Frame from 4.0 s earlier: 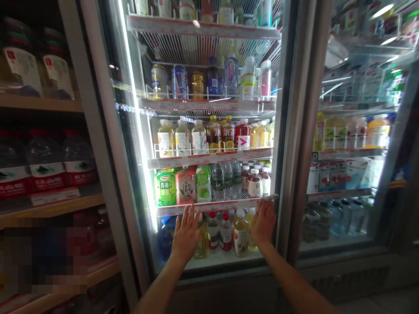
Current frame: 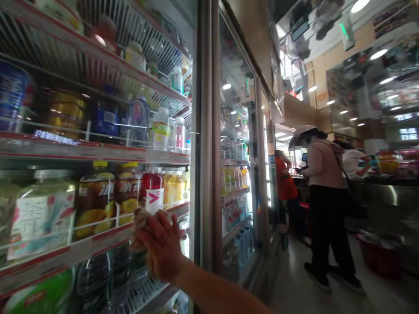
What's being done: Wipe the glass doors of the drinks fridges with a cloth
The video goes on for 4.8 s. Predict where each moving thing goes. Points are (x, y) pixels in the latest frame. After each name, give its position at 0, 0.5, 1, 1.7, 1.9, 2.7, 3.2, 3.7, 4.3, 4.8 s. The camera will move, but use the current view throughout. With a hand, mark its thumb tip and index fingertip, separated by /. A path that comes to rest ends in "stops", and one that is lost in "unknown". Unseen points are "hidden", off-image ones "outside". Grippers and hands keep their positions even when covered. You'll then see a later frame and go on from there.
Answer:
small beige cloth: (141, 227) (129, 243) (159, 232) (190, 221) (163, 250) (193, 238) (114, 303) (144, 274) (57, 289) outside
right hand: (145, 247)/(136, 234) (146, 251)/(128, 238) unknown

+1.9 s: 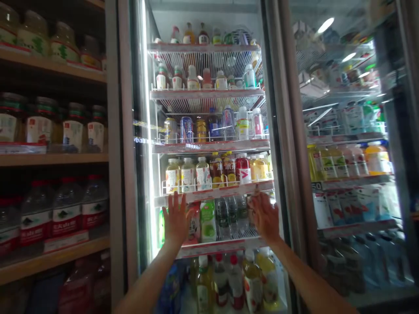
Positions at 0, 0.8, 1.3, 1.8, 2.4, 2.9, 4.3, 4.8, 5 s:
small beige cloth: (254, 201) (276, 200) (233, 214) (244, 209) (214, 197) (186, 196) (211, 222) (143, 207) (184, 214)
left hand: (190, 207)/(183, 193) (196, 218)/(191, 203) (230, 236)/(236, 221) (245, 228)/(250, 217) (221, 212)/(223, 200) (206, 211)/(208, 199) (198, 226)/(206, 216) (167, 219)/(167, 206) (178, 229)/(183, 217)
right hand: (254, 210)/(250, 197) (262, 216)/(266, 202) (240, 232)/(237, 218) (262, 215)/(261, 202) (257, 210)/(258, 198) (252, 204)/(253, 192) (232, 201)/(227, 189) stops

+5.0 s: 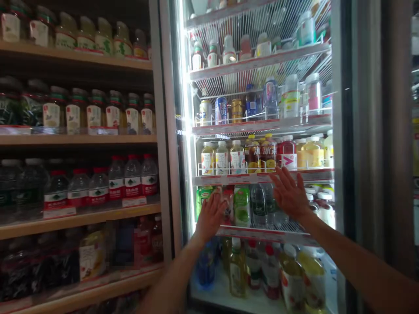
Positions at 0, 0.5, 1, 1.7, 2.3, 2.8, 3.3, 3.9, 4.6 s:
small beige cloth: (220, 194) (212, 185) (208, 162) (199, 154) (231, 148) (196, 140) (216, 141) (262, 127) (280, 150)
left hand: (214, 207)/(219, 197) (222, 203)/(222, 191) (221, 179)/(220, 166) (220, 166)/(215, 154) (229, 165)/(233, 153) (216, 153)/(214, 140) (225, 155)/(221, 141) (222, 175)/(212, 153) (220, 174)/(212, 155)
right hand: (273, 189)/(269, 173) (273, 189)/(270, 175) (273, 188)/(269, 173) (274, 188)/(271, 172) (274, 188)/(270, 172) (274, 188)/(270, 173) (270, 183)/(267, 167) (261, 142)/(260, 130) (292, 162)/(291, 146)

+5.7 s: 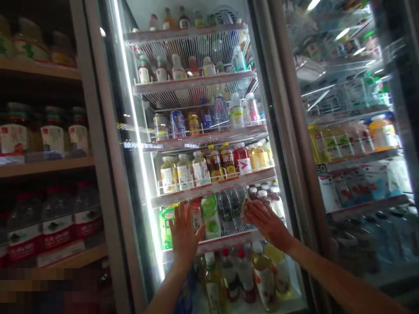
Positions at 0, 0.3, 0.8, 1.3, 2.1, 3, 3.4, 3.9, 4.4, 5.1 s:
small beige cloth: (247, 209) (281, 192) (256, 205) (229, 230) (198, 240) (192, 178) (232, 160) (246, 164) (246, 126) (222, 145)
left hand: (201, 222)/(188, 205) (203, 231)/(191, 214) (204, 239)/(194, 222) (201, 244)/(195, 225) (175, 249)/(172, 231) (162, 226)/(154, 209) (181, 196)/(170, 180) (179, 195)/(169, 179) (170, 173)/(162, 159) (177, 169)/(165, 154)
right hand: (262, 209)/(253, 199) (285, 214)/(284, 200) (266, 219)/(260, 209) (238, 230)/(227, 223) (207, 240)/(193, 234) (198, 203)/(186, 194) (235, 182)/(226, 171) (255, 167)/(247, 157) (241, 141)/(234, 127) (232, 151)/(223, 140)

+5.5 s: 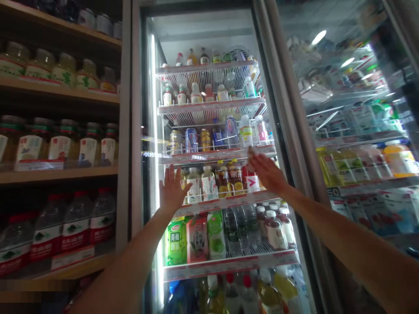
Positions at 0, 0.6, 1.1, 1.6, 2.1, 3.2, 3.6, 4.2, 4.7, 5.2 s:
small beige cloth: (251, 156) (283, 180) (271, 222) (242, 244) (239, 206) (203, 220) (186, 218) (196, 204) (194, 196) (159, 176)
left hand: (189, 181)/(178, 167) (204, 210)/(193, 193) (209, 235)/(202, 217) (210, 244)/(205, 224) (208, 249)/(205, 228) (185, 263)/(186, 243) (182, 257)/(179, 236) (195, 217)/(194, 204) (204, 211)/(205, 199) (187, 187)/(184, 173)
right hand: (258, 166)/(253, 155) (287, 200)/(286, 185) (278, 236)/(272, 224) (256, 244)/(242, 237) (246, 233)/(235, 222) (214, 247)/(201, 236) (196, 244)/(185, 231) (243, 221)/(237, 206) (251, 208)/(249, 192) (254, 202)/(255, 185)

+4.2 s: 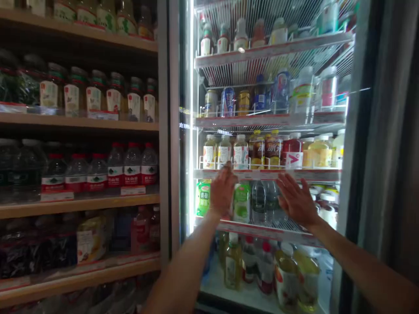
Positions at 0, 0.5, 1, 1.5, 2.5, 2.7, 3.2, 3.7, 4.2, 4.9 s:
small beige cloth: (228, 169) (227, 161) (195, 135) (268, 150) (214, 137) (261, 178) (259, 205) (220, 202) (206, 167) (216, 137)
left hand: (226, 181)/(226, 170) (235, 178)/(238, 166) (221, 151)/(220, 135) (255, 164)/(263, 151) (230, 156)/(234, 142) (243, 183)/(253, 175) (240, 210)/(252, 206) (216, 218)/(225, 211) (218, 187)/(220, 174) (232, 158)/(234, 143)
right hand: (277, 195)/(275, 178) (291, 184)/(294, 166) (296, 178)/(305, 159) (296, 178)/(305, 159) (296, 178)/(304, 159) (297, 178)/(304, 159) (295, 179)/(305, 161) (276, 193)/(275, 177) (278, 192)/(280, 176) (284, 188)/(284, 170)

